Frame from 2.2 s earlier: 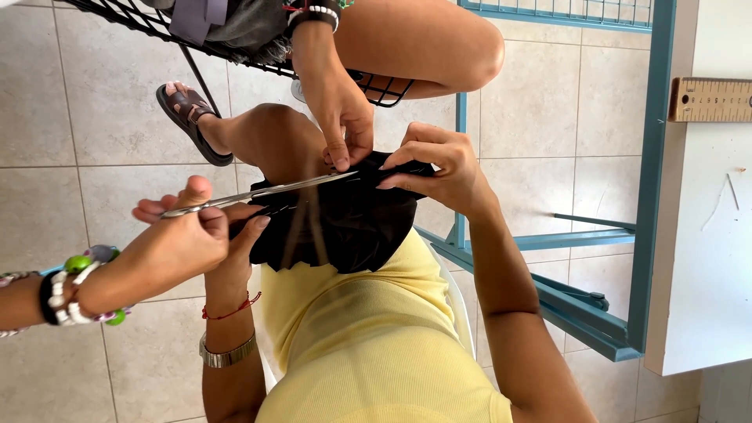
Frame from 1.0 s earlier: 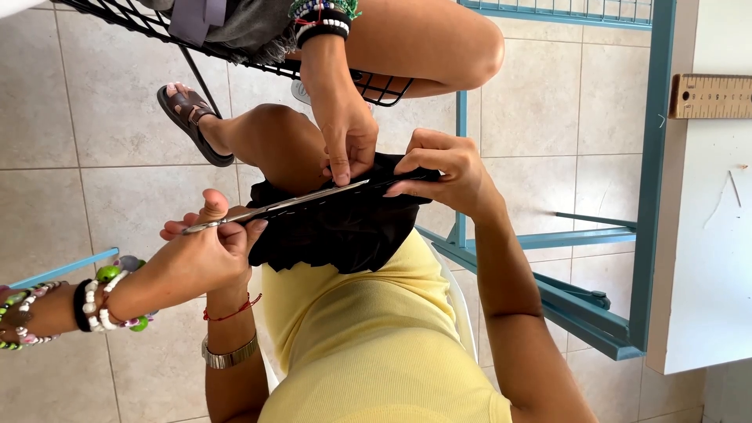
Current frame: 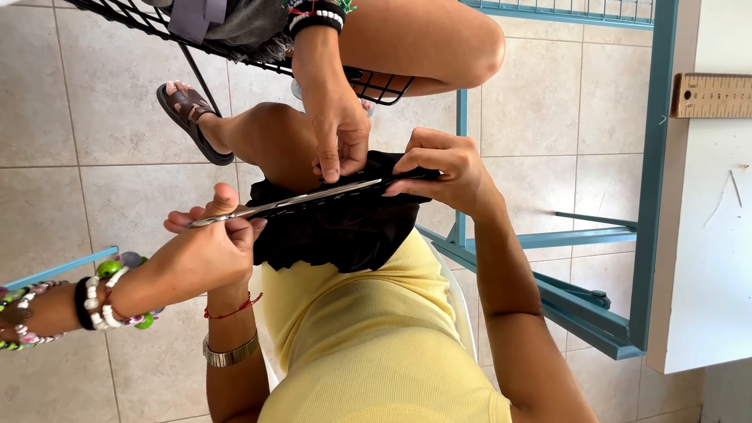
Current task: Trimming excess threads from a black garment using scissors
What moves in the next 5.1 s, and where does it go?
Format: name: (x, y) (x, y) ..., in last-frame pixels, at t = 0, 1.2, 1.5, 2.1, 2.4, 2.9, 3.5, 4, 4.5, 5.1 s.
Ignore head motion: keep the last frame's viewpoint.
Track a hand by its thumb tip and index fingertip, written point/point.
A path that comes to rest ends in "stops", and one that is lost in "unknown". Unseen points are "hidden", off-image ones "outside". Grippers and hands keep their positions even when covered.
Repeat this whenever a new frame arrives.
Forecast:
black garment: (338, 222) (340, 223) (330, 234) (317, 247) (333, 279) (317, 208) (307, 211) (306, 206) stops
left hand: (214, 224)/(228, 212) (292, 221)/(286, 212) (347, 240)/(342, 201) (240, 264)/(250, 262) (167, 376)/(216, 341) (279, 239)/(272, 229) (297, 266)/(308, 259) (287, 254)/(295, 254) (277, 253)/(291, 270) (279, 255)/(301, 258)
right hand: (383, 183)/(393, 175) (370, 196)/(378, 189) (340, 218)/(347, 212) (349, 225)/(354, 219) (506, 240)/(487, 227) (375, 227)/(384, 218) (388, 223)/(377, 226) (392, 213)/(389, 210) (398, 223)/(399, 226) (401, 224)/(399, 228)

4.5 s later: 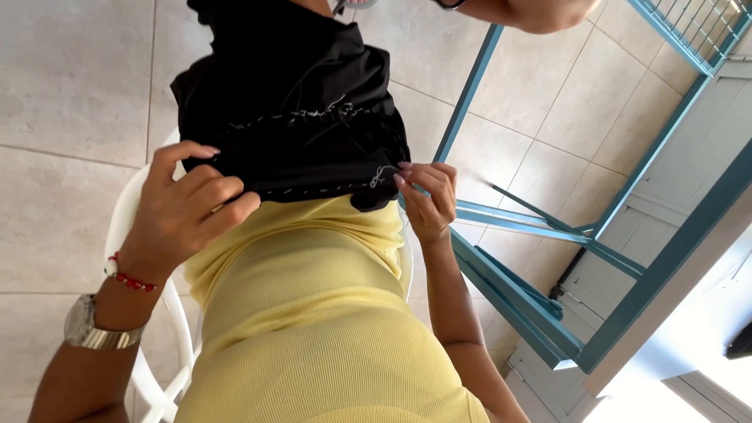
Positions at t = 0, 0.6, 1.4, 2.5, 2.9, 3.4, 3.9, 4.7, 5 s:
black garment: (294, 115) (294, 114) (308, 123) (341, 218) (332, 186) (346, 177) (304, 143) (306, 142) (297, 148)
left hand: (232, 169)/(250, 200) (233, 171)/(267, 187) (258, 225)/(256, 212) (400, 175)/(403, 163) (339, 203)/(339, 190) (326, 241)/(334, 231) (277, 198)/(267, 187) (291, 152)/(300, 144) (294, 166)/(310, 169)
right hand: (397, 175)/(399, 181) (399, 177)/(397, 181) (445, 204)/(444, 194) (387, 177)/(375, 139) (392, 167)/(389, 158) (494, 235)/(478, 219) (394, 204)/(404, 193) (370, 171)/(374, 155) (398, 167)/(388, 171)

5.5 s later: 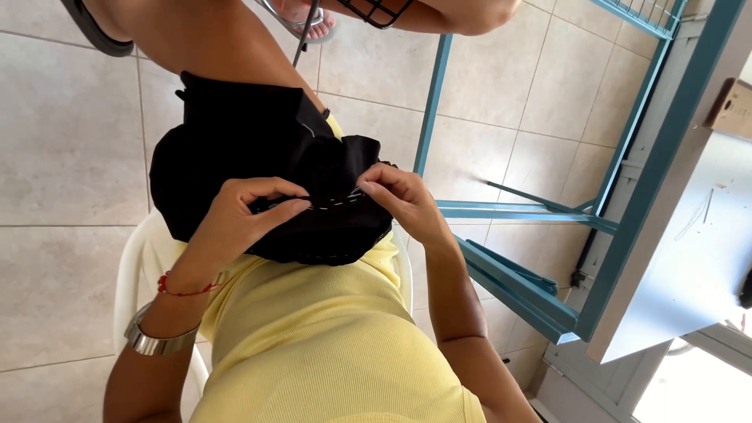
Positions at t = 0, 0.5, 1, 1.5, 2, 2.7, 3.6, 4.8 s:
black garment: (270, 167) (288, 166) (302, 182) (304, 214) (280, 182) (288, 171) (287, 192) (300, 172)
left hand: (309, 201)/(313, 194) (311, 168)/(308, 154) (351, 165)/(361, 164) (235, 207)/(249, 212) (223, 176)/(228, 180) (278, 206)/(277, 186) (238, 239)/(278, 213) (278, 210)/(285, 209)
right hand: (369, 184)/(359, 189) (342, 224)/(378, 216) (409, 187)/(403, 181) (387, 198)/(374, 205) (336, 204)/(326, 186) (342, 167)/(332, 177) (356, 222)/(356, 216) (368, 185)/(362, 209)

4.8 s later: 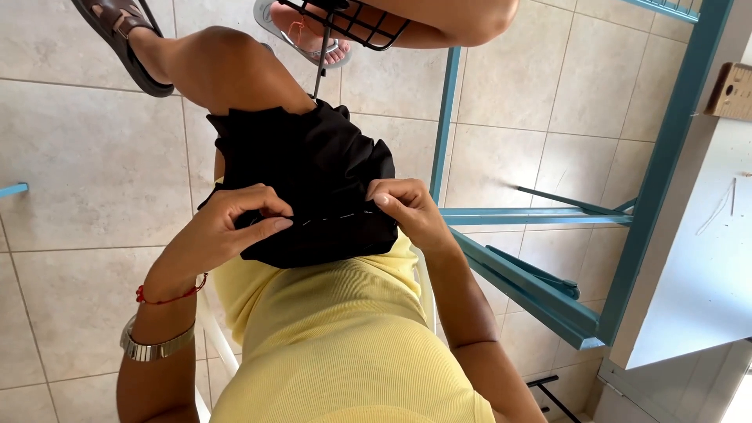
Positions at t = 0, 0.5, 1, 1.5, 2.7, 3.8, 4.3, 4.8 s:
black garment: (308, 186) (309, 177) (308, 174) (310, 175) (321, 189) (359, 286) (279, 232) (284, 184)
left hand: (289, 222)/(296, 221) (320, 185)/(324, 188) (312, 198)/(318, 203) (310, 222)/(311, 192) (337, 242)/(347, 205) (285, 336)/(285, 338) (277, 271)/(262, 248) (258, 195)/(281, 192)
right hand: (373, 195)/(370, 218) (379, 218)/(381, 214) (347, 212)/(359, 206) (381, 212)/(384, 211) (417, 206)/(408, 212) (590, 315)/(624, 280) (332, 249)/(289, 198) (374, 209)/(376, 205)

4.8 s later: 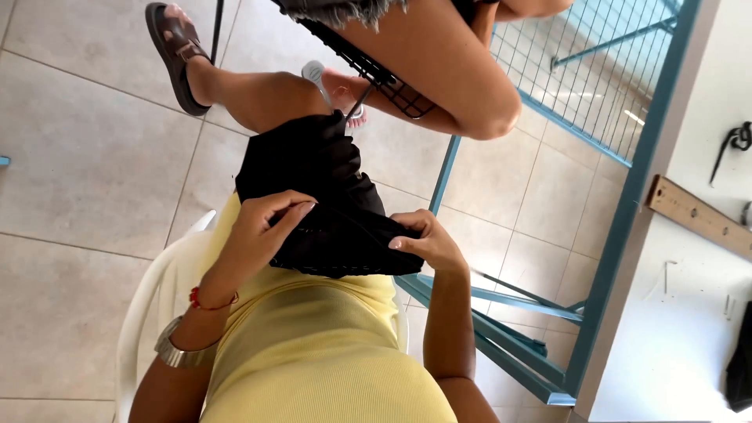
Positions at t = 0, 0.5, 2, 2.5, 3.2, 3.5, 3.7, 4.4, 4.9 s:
black garment: (320, 202) (312, 197) (322, 183) (337, 184) (344, 197) (343, 220) (344, 223) (348, 218) (339, 219)
left hand: (302, 203)/(320, 206) (332, 250)/(332, 246) (339, 233)/(339, 211) (352, 225)/(358, 217) (356, 230)/(359, 213) (333, 198)/(333, 193) (334, 203)/(334, 202) (350, 178)/(347, 178) (357, 155)/(351, 157)
right hand: (386, 244)/(387, 242) (384, 213)/(381, 218) (368, 230)/(371, 218) (369, 224)/(376, 214) (396, 216)/(392, 217) (378, 205)/(379, 203) (375, 214)/(377, 211) (379, 235)/(382, 232) (374, 209)/(371, 210)

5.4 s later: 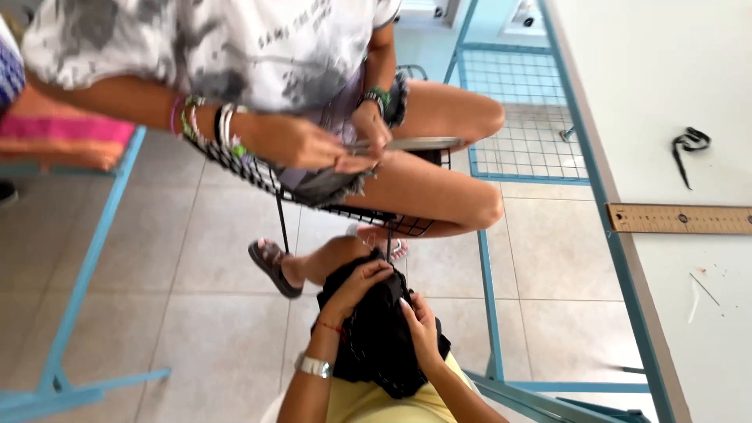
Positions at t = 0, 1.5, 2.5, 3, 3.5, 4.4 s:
left hand: (393, 274)/(392, 278) (388, 278)/(389, 280) (385, 279)/(387, 280) (386, 278)/(386, 281) (386, 276)/(388, 280) (378, 277)/(379, 283)

